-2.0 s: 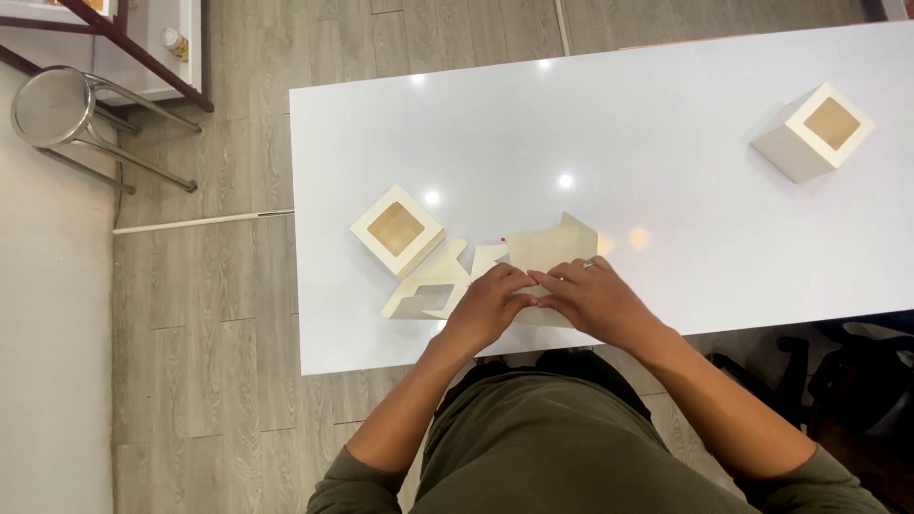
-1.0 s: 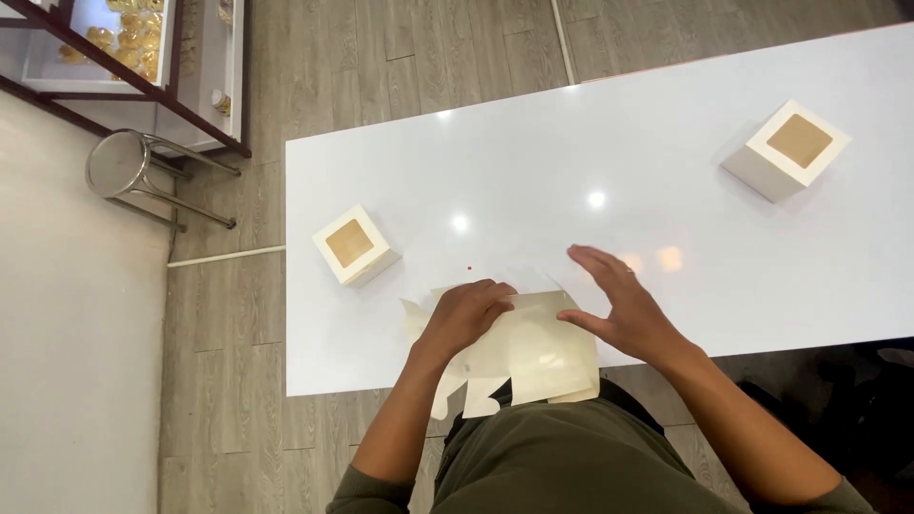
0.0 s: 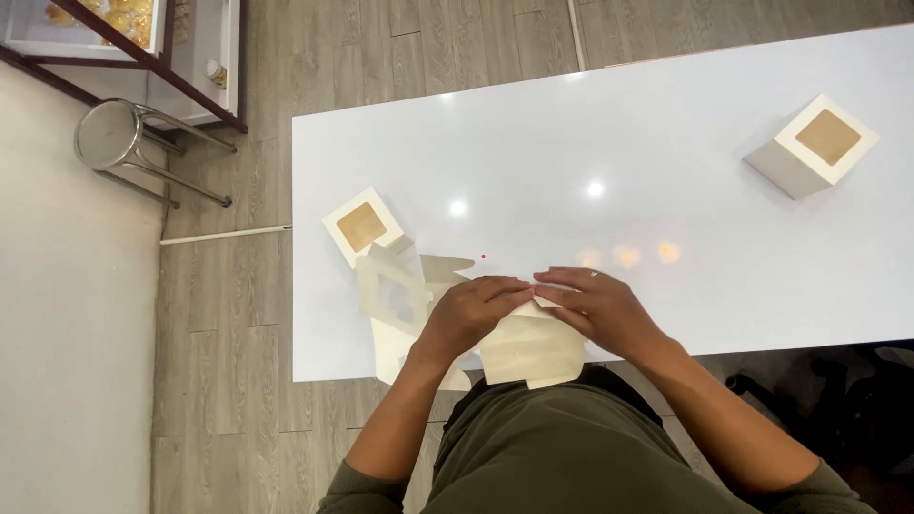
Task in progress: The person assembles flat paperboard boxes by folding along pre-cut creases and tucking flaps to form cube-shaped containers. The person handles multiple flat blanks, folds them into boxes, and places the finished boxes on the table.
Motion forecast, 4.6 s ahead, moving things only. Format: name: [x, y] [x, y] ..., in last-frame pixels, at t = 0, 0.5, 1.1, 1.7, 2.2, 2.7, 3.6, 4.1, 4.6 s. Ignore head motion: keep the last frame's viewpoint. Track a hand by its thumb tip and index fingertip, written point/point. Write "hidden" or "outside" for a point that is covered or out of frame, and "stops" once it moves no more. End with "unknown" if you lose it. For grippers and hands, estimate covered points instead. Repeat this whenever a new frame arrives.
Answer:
unfolded cream window box blank: [486, 326] [425, 277] [513, 257] [507, 261] [500, 263] [495, 261] [239, 264] [224, 311] [258, 287]
assembled cream window box: [364, 227] [364, 227] [364, 227] [364, 227] [364, 227] [364, 227] [364, 227] [332, 208] [302, 184]
assembled cream window box: [814, 146] [814, 146] [814, 146] [814, 146] [814, 146] [802, 152] [456, 203] [409, 188] [366, 180]
left hand: [514, 303]/[529, 296] [507, 295]/[509, 287] [490, 312]/[473, 296] [491, 325]/[477, 290] [475, 325]/[464, 305] [469, 326]/[464, 308] [263, 348]/[270, 338] [241, 386]/[249, 378] [267, 362]/[275, 352]
right hand: [547, 310]/[533, 290] [528, 305]/[516, 280] [557, 296]/[560, 287] [537, 308]/[541, 292] [735, 204]/[744, 180] [792, 183]/[840, 144] [486, 238]/[460, 188] [382, 229]/[366, 209] [357, 232]/[338, 208]

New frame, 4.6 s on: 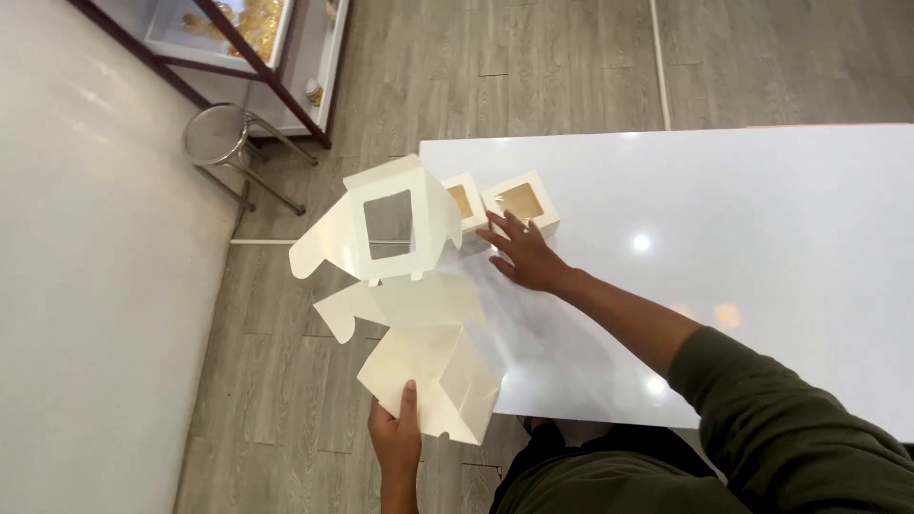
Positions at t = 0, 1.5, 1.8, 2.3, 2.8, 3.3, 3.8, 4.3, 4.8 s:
unfolded cream window box blank: [407, 303] [682, 309] [660, 311] [674, 313] [670, 313] [662, 315] [658, 319] [662, 321] [653, 323]
left hand: [412, 384]/[412, 374] [643, 366]/[628, 342] [625, 370]/[602, 359] [641, 379]/[624, 352] [635, 380]/[621, 349] [629, 384]/[616, 358] [642, 390]/[621, 358] [628, 381]/[620, 357] [622, 385]/[614, 362]
right hand: [496, 259]/[481, 233] [721, 371]/[709, 340] [710, 377]/[701, 351] [696, 387]/[700, 360] [704, 383]/[703, 350] [712, 380]/[707, 351] [690, 389]/[683, 355] [701, 384]/[696, 359] [697, 386]/[691, 357]

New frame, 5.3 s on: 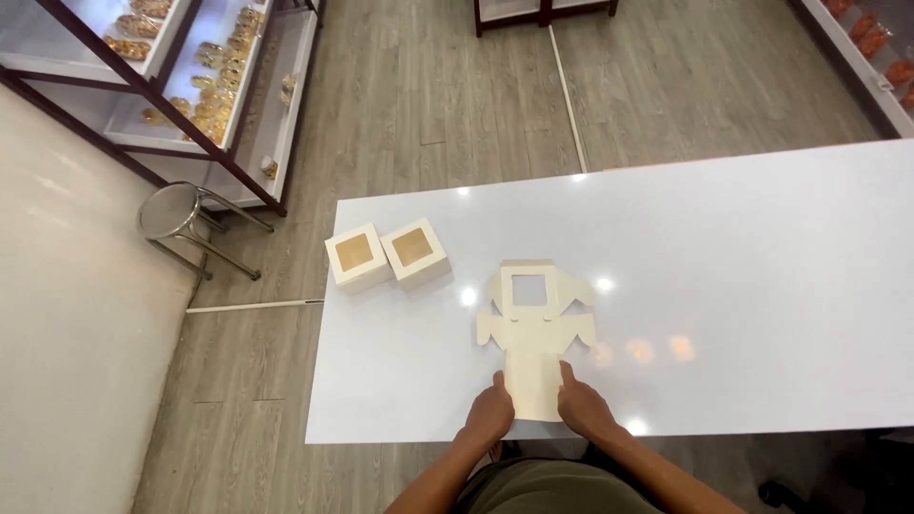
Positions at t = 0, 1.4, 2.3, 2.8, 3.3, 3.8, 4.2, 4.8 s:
unfolded cream window box blank: [533, 337] [515, 331] [494, 329] [501, 328] [496, 328] [500, 326] [509, 328] [500, 336]
left hand: [505, 395]/[501, 376] [487, 384]/[485, 373] [468, 379]/[470, 367] [481, 375]/[477, 378] [472, 371]/[475, 380] [482, 373]/[478, 383] [494, 372]/[485, 381] [472, 382]/[480, 378]
right hand: [564, 388]/[562, 363] [548, 374]/[553, 359] [517, 379]/[529, 359] [634, 361]/[639, 348] [655, 386]/[636, 366] [648, 384]/[638, 359] [606, 392]/[618, 350] [520, 378]/[529, 357]

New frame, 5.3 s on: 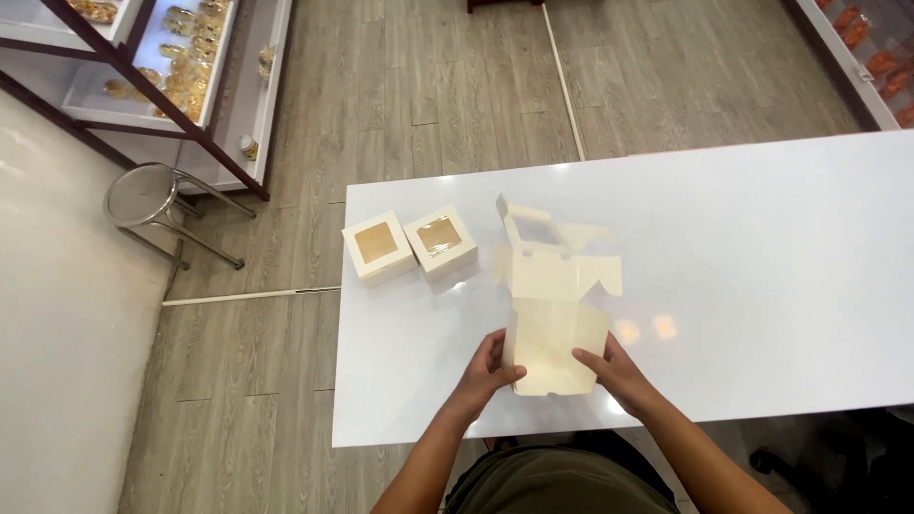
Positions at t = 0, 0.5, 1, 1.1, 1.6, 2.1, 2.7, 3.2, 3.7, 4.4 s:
unfolded cream window box blank: [553, 300] [612, 265] [656, 295] [667, 295] [576, 273] [573, 284] [585, 310] [602, 308] [599, 299] [565, 308]
left hand: [528, 371]/[513, 331] [550, 328]/[535, 278] [650, 351]/[578, 293] [667, 356]/[577, 294] [569, 337]/[475, 293] [553, 374]/[512, 306] [562, 355]/[553, 301] [523, 336]/[568, 338] [555, 293]/[562, 293] [523, 289]/[536, 288]
right hand: [572, 349]/[579, 321] [701, 281]/[643, 265] [661, 304]/[648, 301] [647, 317]/[634, 299] [665, 344]/[634, 321] [621, 318]/[622, 277] [606, 341]/[618, 305] [674, 319]/[632, 310] [661, 299]/[647, 298] [652, 297]/[627, 300]

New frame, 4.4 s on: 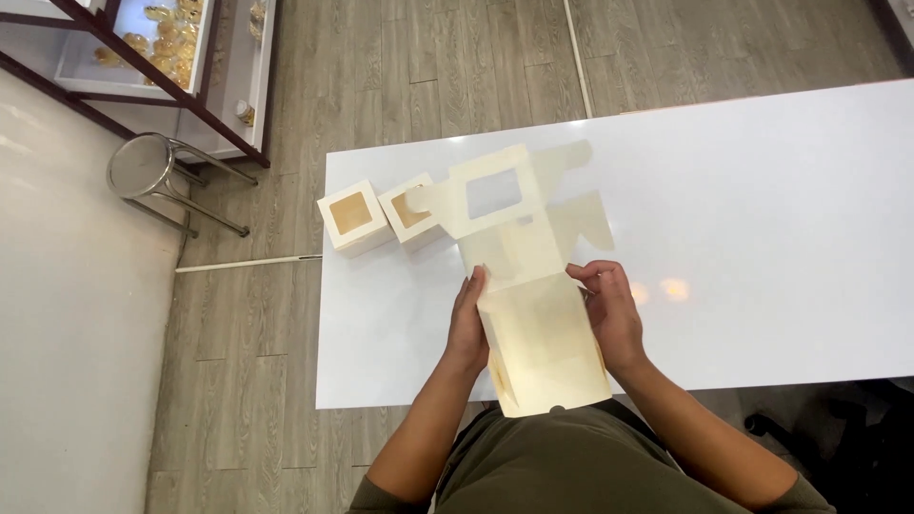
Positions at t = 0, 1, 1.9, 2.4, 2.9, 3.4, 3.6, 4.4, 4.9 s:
unfolded cream window box blank: [526, 283] [504, 314] [590, 329] [653, 379] [672, 442] [590, 408] [550, 379] [561, 323] [574, 327]
left hand: [479, 265]/[499, 261] [459, 280]/[481, 290] [548, 306]/[569, 296] [571, 346]/[607, 324] [610, 450]/[633, 397] [556, 384]/[552, 360] [503, 348]/[510, 326] [529, 343]/[505, 295] [510, 352]/[483, 295]
right hand: [614, 271]/[591, 274] [536, 292]/[531, 301] [648, 292]/[604, 308] [730, 330]/[676, 332] [720, 416]/[668, 372] [609, 369]/[604, 348] [582, 339]/[589, 336] [531, 302]/[526, 297] [569, 326]/[577, 330]

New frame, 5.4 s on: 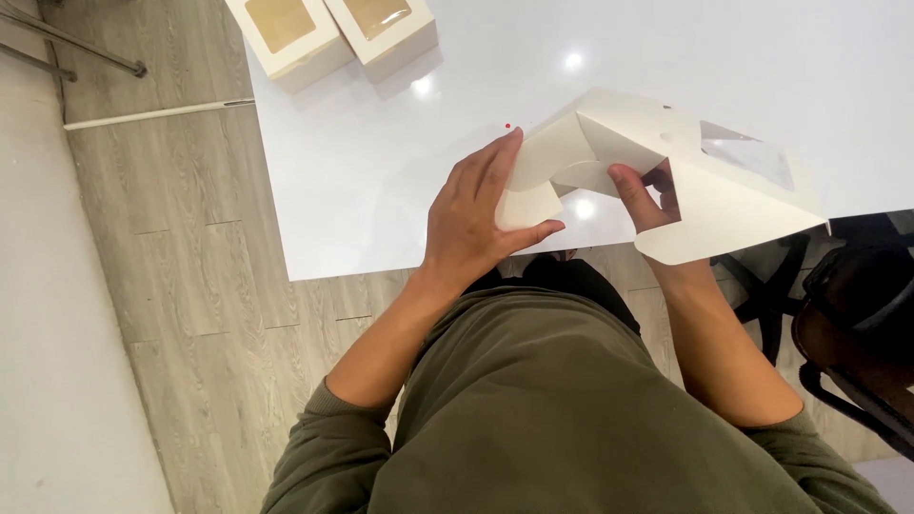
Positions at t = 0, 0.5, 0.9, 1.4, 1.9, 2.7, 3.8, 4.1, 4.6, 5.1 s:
unfolded cream window box blank: [636, 168] [629, 181] [615, 164] [607, 159] [605, 178] [526, 112] [588, 183] [591, 196] [573, 191] [535, 179]
left hand: [559, 224]/[517, 132] [557, 224]/[522, 141] [565, 215]/[515, 132] [560, 204]/[510, 121] [559, 207]/[518, 132] [442, 150]/[444, 128] [549, 215]/[540, 160] [547, 233]/[550, 230] [524, 218]/[543, 200] [479, 201]/[498, 175]
right hand: [610, 166]/[623, 165] [591, 194]/[611, 199] [564, 180]/[584, 170] [558, 175]/[570, 159] [533, 188]/[549, 174] [665, 164]/[661, 125] [655, 161]/[670, 147] [691, 154]/[714, 124] [659, 185]/[652, 176] [674, 130]/[664, 125]

